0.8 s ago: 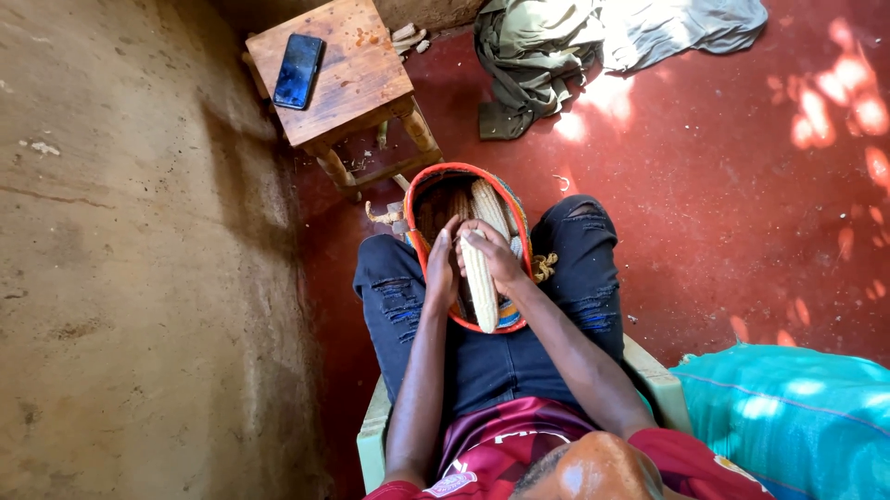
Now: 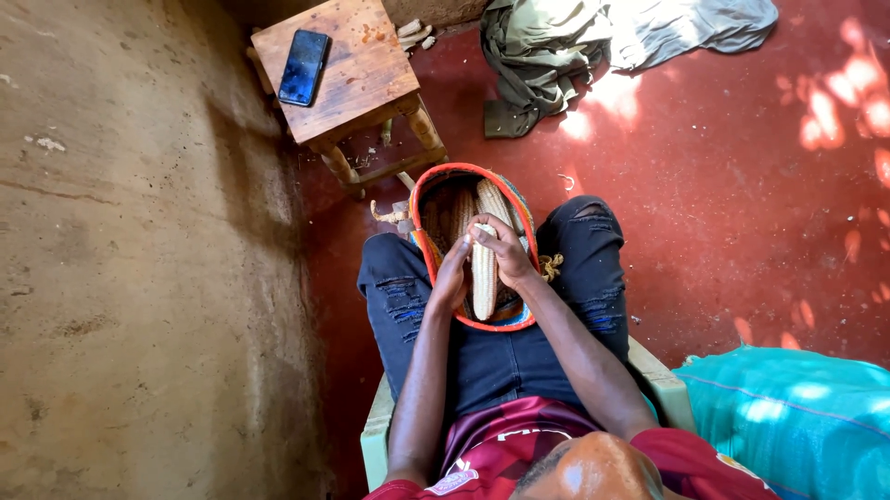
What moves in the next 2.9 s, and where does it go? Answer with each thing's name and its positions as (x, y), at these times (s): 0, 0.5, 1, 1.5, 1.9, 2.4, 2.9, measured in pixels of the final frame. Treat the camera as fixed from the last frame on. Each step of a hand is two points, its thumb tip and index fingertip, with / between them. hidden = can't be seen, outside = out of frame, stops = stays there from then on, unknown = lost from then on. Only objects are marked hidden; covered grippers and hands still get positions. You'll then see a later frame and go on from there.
left hand: (470, 234)/(479, 224) (476, 238)/(483, 232) (468, 231)/(467, 217) (471, 228)/(467, 212) (457, 225)/(461, 219) stops
right hand: (473, 226)/(471, 222) (479, 219)/(472, 217) (477, 239)/(477, 243) (476, 241)/(471, 255) (471, 252)/(468, 263) (472, 252)/(469, 263) (468, 255)/(474, 248)

